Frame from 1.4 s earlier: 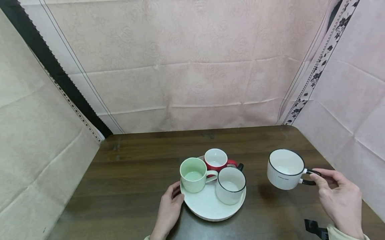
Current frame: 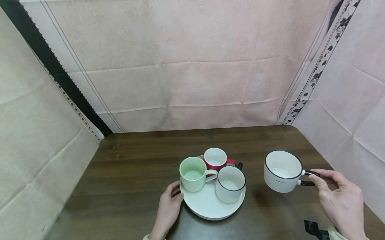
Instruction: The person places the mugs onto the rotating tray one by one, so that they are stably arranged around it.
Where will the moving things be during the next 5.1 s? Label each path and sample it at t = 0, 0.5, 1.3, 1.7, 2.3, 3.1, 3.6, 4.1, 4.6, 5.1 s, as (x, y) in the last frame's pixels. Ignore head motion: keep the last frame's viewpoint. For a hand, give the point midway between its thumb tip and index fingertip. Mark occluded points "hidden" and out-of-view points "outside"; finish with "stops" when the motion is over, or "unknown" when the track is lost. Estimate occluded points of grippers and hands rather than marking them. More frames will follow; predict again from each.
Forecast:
large white mug with black rim and handle: (283, 171) (282, 173) (283, 174) (283, 174) (280, 177) (275, 178) (272, 179) (267, 182) (261, 184) (259, 184)
right hand: (311, 172) (311, 173) (312, 175) (312, 176) (309, 177) (303, 179) (299, 179) (294, 181) (287, 182) (285, 182)

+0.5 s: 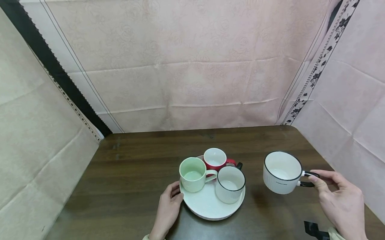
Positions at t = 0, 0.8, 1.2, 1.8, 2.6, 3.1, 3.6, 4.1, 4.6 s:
large white mug with black rim and handle: (282, 173) (283, 174) (283, 174) (280, 177) (275, 179) (271, 180) (267, 182) (261, 184) (259, 184)
right hand: (310, 173) (311, 175) (312, 176) (309, 177) (303, 179) (299, 179) (294, 181) (287, 182) (284, 182)

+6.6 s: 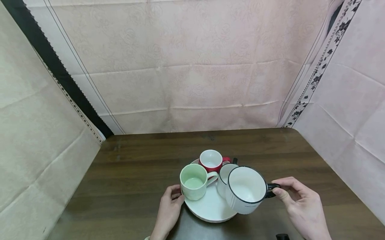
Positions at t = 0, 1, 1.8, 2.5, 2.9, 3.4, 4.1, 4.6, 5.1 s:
large white mug with black rim and handle: (247, 189) (237, 194) (228, 198) (222, 198) (221, 197) (219, 197) stops
right hand: (271, 187) (262, 190) (251, 194) (244, 195) (242, 195) (240, 195) (239, 195) stops

